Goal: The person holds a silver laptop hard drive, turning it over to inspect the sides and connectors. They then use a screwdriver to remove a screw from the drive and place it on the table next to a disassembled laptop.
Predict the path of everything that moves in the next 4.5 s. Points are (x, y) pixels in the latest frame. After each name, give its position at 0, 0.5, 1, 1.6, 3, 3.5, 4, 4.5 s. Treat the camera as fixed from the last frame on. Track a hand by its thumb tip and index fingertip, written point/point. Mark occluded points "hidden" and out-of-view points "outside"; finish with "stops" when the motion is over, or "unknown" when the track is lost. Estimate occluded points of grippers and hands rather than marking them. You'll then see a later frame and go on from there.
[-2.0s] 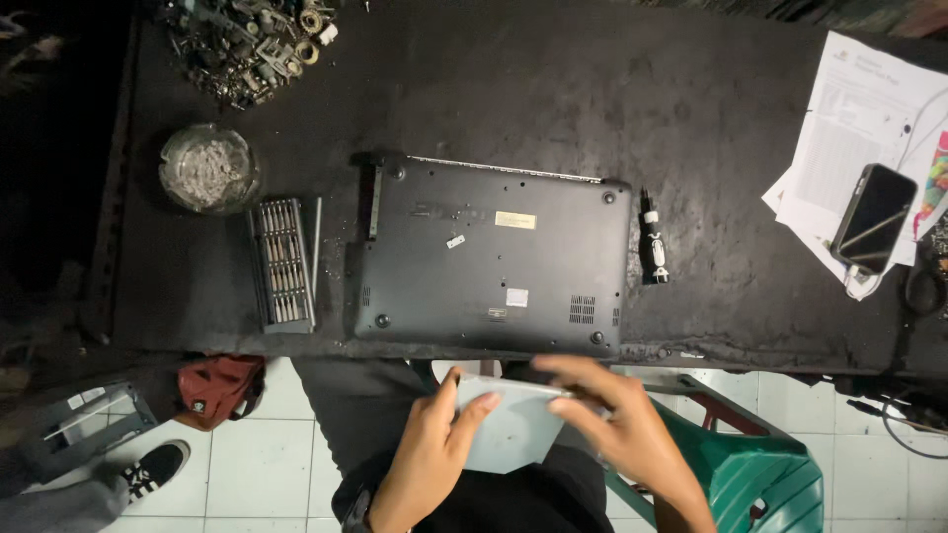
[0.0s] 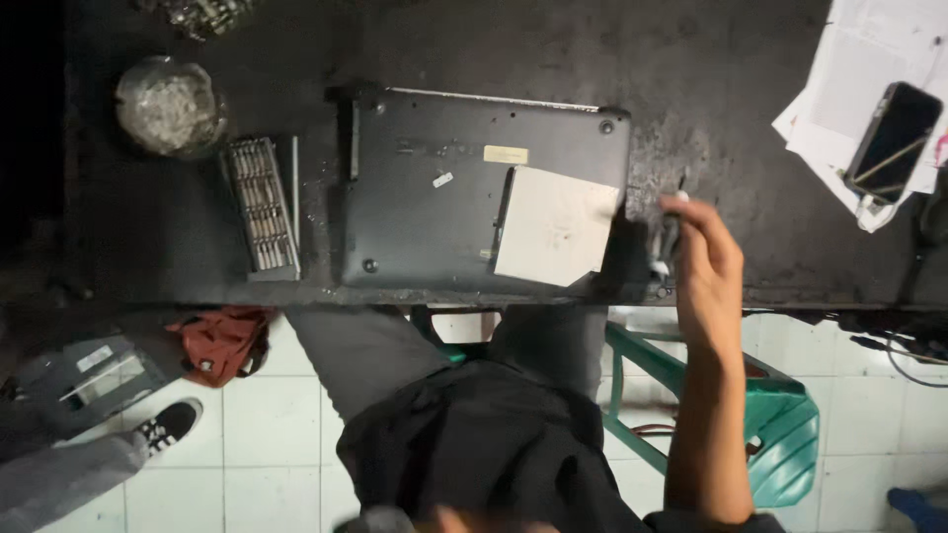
black and white screwdriver: (667, 244) (585, 383) (549, 359) (553, 355) (557, 356) (557, 356) (556, 360) (593, 383)
right hand: (687, 219)/(660, 210) (582, 397)/(562, 383) (545, 373)/(535, 364) (546, 368)/(538, 363) (547, 370)/(539, 364) (546, 372)/(539, 364) (549, 371)/(538, 364) (591, 409)/(567, 377)

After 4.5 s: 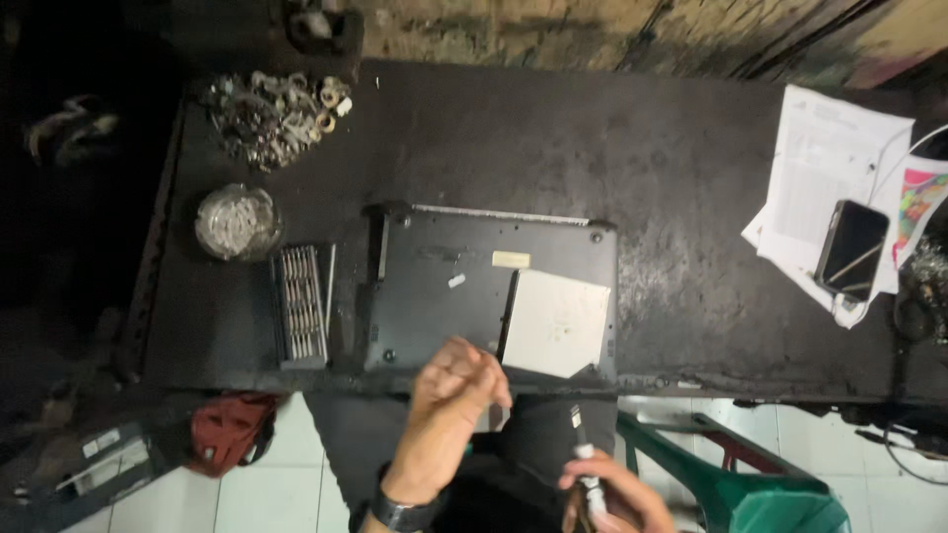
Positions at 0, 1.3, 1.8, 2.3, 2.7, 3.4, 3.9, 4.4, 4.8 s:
black and white screwdriver: (590, 477) (622, 485) (562, 436) (496, 438) (496, 434) (474, 441) (440, 456) (412, 487) (396, 487)
left hand: (493, 377)/(479, 368) (529, 409)/(520, 387) (472, 386)/(461, 384) (425, 374)/(417, 389) (406, 361)/(407, 377) (471, 397)/(461, 400) (435, 405)/(423, 417) (418, 430)/(408, 436) (406, 432)/(393, 434)
right hand: (591, 505)/(568, 472) (629, 498)/(603, 450) (535, 426)/(527, 414) (462, 433)/(465, 401) (462, 421)/(460, 385) (506, 446)/(494, 409) (456, 426)/(454, 430) (360, 285)/(357, 285) (371, 231)/(364, 225)

